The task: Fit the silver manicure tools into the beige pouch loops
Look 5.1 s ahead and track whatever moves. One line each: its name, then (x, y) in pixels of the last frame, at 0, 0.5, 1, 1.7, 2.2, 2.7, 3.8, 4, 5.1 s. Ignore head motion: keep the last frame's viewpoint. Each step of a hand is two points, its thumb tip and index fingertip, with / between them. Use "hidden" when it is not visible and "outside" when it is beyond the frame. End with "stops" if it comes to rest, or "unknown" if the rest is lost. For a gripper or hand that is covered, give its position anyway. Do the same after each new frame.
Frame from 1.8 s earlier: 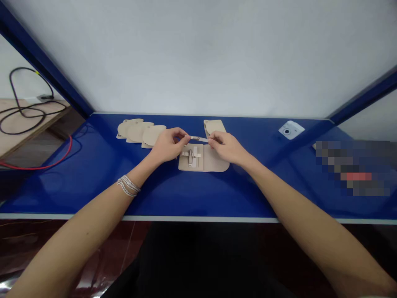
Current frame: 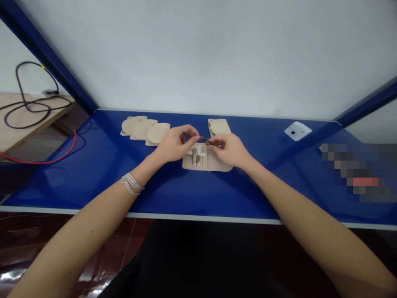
silver nail clipper: (205, 140) (205, 141) (206, 144) (206, 139) (206, 137) (213, 140) (211, 143) (213, 141) (205, 144)
left hand: (199, 139)/(198, 139) (200, 142)/(199, 141) (192, 143)/(194, 142) (189, 146)/(189, 143) (189, 147)/(187, 143) (191, 148)/(192, 145) (196, 146)/(197, 145) (197, 146)/(197, 146) (200, 142)/(201, 140)
right hand: (211, 147)/(206, 147) (209, 148)/(205, 145) (207, 149)/(207, 146) (204, 147)/(208, 145) (207, 138)/(210, 141) (211, 132)/(213, 140) (206, 149)/(207, 144) (207, 149)/(207, 142) (203, 152)/(207, 148)

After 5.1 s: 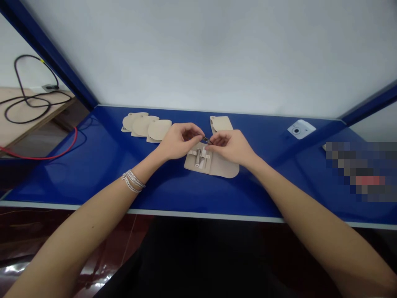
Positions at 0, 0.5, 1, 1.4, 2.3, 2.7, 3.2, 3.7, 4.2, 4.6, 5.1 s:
silver nail clipper: (207, 141) (207, 141) (210, 145) (211, 151) (203, 140) (204, 141) (204, 145) (210, 142) (210, 144) (209, 143) (207, 135)
left hand: (202, 139)/(203, 137) (203, 139)/(202, 138) (208, 148)/(212, 141) (207, 153)/(212, 148) (208, 148)/(200, 144) (211, 149)/(199, 145) (210, 152)/(200, 149) (211, 151)/(206, 147) (209, 156)/(206, 152) (204, 149)/(205, 146) (207, 144)/(205, 143)
right hand: (205, 149)/(209, 145) (212, 147)/(209, 145) (206, 151)/(207, 146) (206, 151)/(206, 149) (205, 150)/(206, 155) (207, 151)/(205, 153) (211, 149)/(200, 149) (217, 140)/(208, 138) (219, 138)/(211, 137) (213, 140)/(206, 141) (206, 139)/(207, 136)

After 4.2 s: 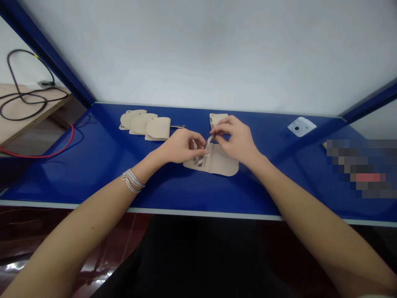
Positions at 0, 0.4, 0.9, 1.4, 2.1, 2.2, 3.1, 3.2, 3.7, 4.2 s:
silver nail clipper: (209, 142) (208, 141) (206, 133) (206, 134) (205, 133) (205, 132) (205, 142) (205, 143) (205, 144) (209, 134)
left hand: (208, 154)/(205, 150) (203, 147)/(205, 144) (206, 142)/(204, 140) (206, 143)/(203, 142) (201, 142)/(199, 141) (201, 142)/(200, 139) (204, 140)/(207, 140) (203, 141)/(207, 140) (204, 141)/(206, 140) (201, 141)/(200, 141)
right hand: (218, 136)/(210, 135) (212, 138)/(206, 139) (206, 137)/(206, 133) (206, 138)/(208, 136) (204, 138)/(204, 138) (204, 138)/(205, 138) (208, 141)/(210, 137) (208, 141)/(210, 136) (207, 142)/(210, 137) (218, 123)/(223, 125)

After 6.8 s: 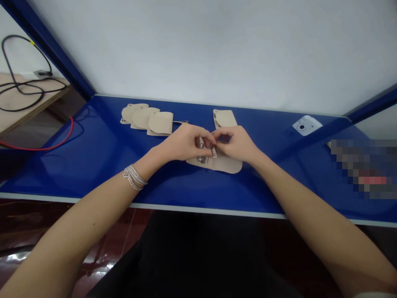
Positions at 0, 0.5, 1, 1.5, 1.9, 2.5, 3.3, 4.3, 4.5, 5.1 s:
silver nail clipper: (213, 149) (214, 152) (213, 152) (214, 148) (216, 142) (217, 140) (211, 134) (210, 142) (212, 142) (213, 134)
left hand: (211, 155)/(214, 146) (214, 159)/(215, 149) (216, 163)/(215, 150) (219, 165)/(215, 142) (220, 165)/(207, 144) (219, 157)/(209, 157) (199, 135)/(201, 140) (204, 143)/(197, 152) (208, 143)/(201, 152) (210, 136)/(202, 148)
right hand: (219, 144)/(209, 144) (217, 146)/(208, 145) (218, 145)/(209, 144) (216, 140)/(209, 138) (219, 130)/(213, 129) (224, 125)/(221, 130) (217, 136)/(218, 137) (214, 147)/(211, 148) (211, 147)/(205, 146) (211, 139)/(208, 142)

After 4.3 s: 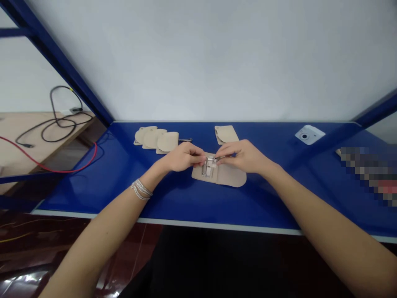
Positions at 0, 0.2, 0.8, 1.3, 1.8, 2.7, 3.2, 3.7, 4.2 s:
silver nail clipper: (212, 158) (214, 158) (214, 150) (213, 144) (218, 147) (216, 147) (214, 150) (211, 157) (211, 159)
left hand: (207, 160)/(201, 168) (210, 160)/(205, 168) (211, 153)/(206, 164) (217, 154)/(211, 159) (219, 159)/(214, 162) (209, 147)/(207, 152) (209, 146)/(206, 151) (211, 147)/(208, 152) (212, 148)/(209, 155)
right hand: (217, 162)/(214, 163) (213, 163)/(208, 162) (213, 155)/(211, 158) (214, 150)/(214, 156) (217, 149)/(211, 150) (215, 152)/(213, 148) (215, 152)/(212, 151) (213, 157)/(210, 159) (214, 158)/(210, 158)

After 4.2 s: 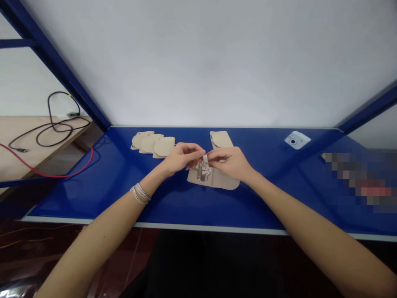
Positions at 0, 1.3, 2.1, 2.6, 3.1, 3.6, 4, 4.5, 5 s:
silver nail clipper: (206, 163) (204, 166) (203, 163) (203, 153) (205, 150) (204, 152) (205, 150) (201, 151) (209, 145)
left hand: (206, 153)/(204, 159) (208, 157)/(206, 161) (206, 152)/(202, 157) (202, 144)/(195, 149) (201, 143)/(195, 148) (201, 143)/(196, 148) (201, 144)/(196, 148) (197, 139)/(195, 146) (202, 147)/(199, 151)
right hand: (209, 162)/(205, 162) (208, 166)/(204, 165) (206, 167)/(204, 164) (207, 161)/(209, 160) (208, 159)/(212, 162) (207, 162)/(212, 168) (209, 157)/(210, 158) (208, 159)/(206, 161) (210, 150)/(208, 154)

